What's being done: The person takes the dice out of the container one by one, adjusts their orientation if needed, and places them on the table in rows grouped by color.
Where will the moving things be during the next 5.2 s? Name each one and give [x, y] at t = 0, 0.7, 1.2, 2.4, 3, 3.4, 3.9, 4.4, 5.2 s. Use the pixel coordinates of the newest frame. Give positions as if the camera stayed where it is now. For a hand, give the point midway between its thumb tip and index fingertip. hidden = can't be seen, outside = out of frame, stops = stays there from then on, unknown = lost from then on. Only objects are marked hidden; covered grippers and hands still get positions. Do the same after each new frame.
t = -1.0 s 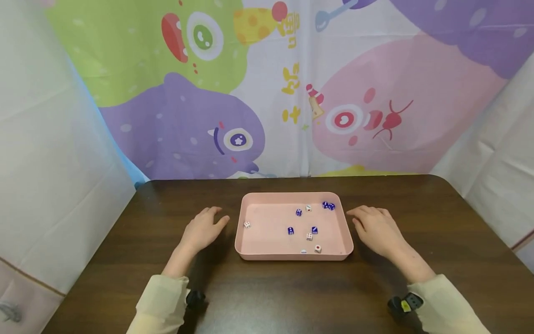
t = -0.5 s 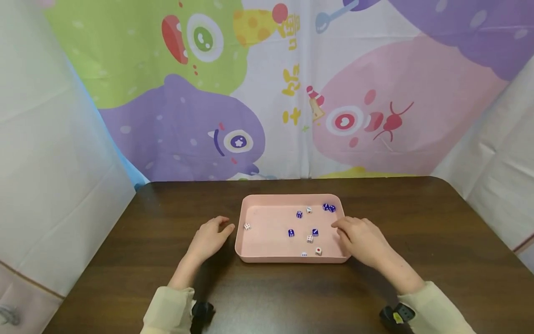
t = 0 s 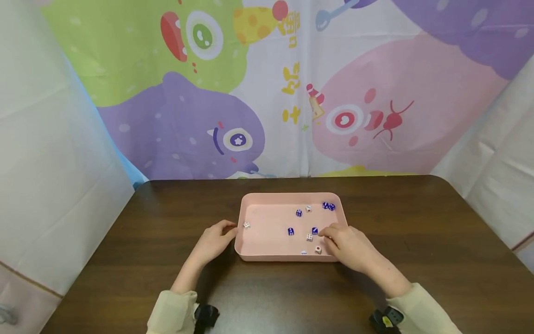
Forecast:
white die: [304, 253] [304, 253] [304, 253] [305, 246] [285, 254] [266, 266] [253, 275] [248, 284] [250, 287]
right hand: [316, 234] [301, 244] [297, 246] [297, 243] [280, 250] [261, 259] [248, 271] [243, 280] [247, 283]

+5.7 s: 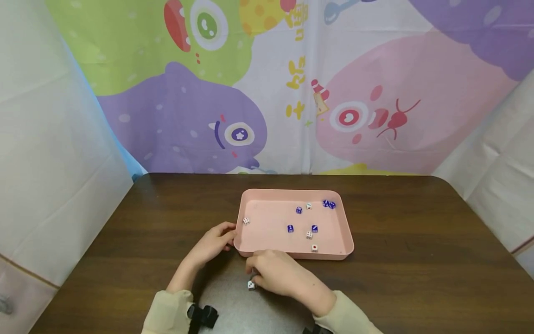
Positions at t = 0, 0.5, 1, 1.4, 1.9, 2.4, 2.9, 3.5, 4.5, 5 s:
right hand: [250, 271] [257, 264] [270, 253] [281, 242] [293, 233] [307, 236] [306, 241] [305, 242] [307, 238] [300, 234]

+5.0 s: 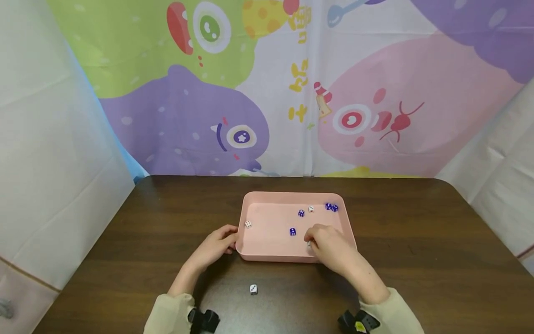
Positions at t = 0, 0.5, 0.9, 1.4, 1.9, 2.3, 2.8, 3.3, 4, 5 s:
white die: [310, 245] [299, 252] [287, 264] [278, 277] [274, 286] stops
right hand: [303, 237] [294, 244] [282, 255] [274, 268] [269, 278] [269, 279] [266, 280] [266, 275] [291, 240] [304, 236]

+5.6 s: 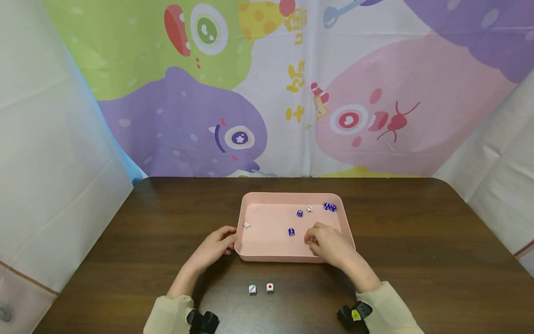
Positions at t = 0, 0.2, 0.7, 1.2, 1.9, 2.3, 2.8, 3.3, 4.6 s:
white die: [310, 239] [310, 241] [305, 241] [302, 242] [289, 258] [283, 274] [284, 280] [283, 284] [284, 286]
right hand: [304, 239] [304, 240] [300, 236] [295, 235] [282, 251] [278, 266] [279, 272] [278, 276] [280, 272]

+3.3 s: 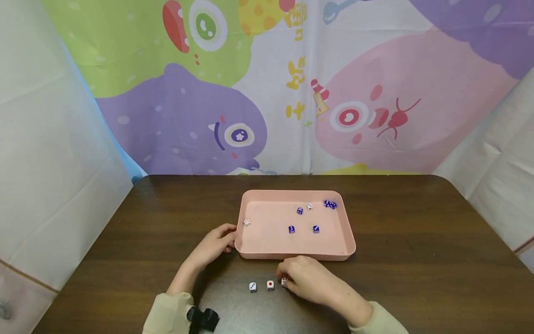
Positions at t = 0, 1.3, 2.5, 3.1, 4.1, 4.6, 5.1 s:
right hand: [279, 274] [280, 270] [303, 223] [312, 204] [304, 210] [304, 212] [311, 215]

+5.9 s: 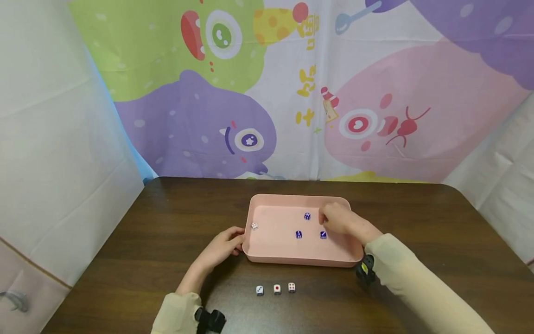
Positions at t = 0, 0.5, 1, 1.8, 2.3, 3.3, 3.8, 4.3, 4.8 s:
white die: hidden hidden hidden [320, 234] [317, 236] [309, 256] [304, 272] [307, 279] [308, 280]
right hand: [318, 220] [317, 221] [315, 223] [312, 230] [309, 233] [302, 252] [297, 268] [300, 275] [303, 276]

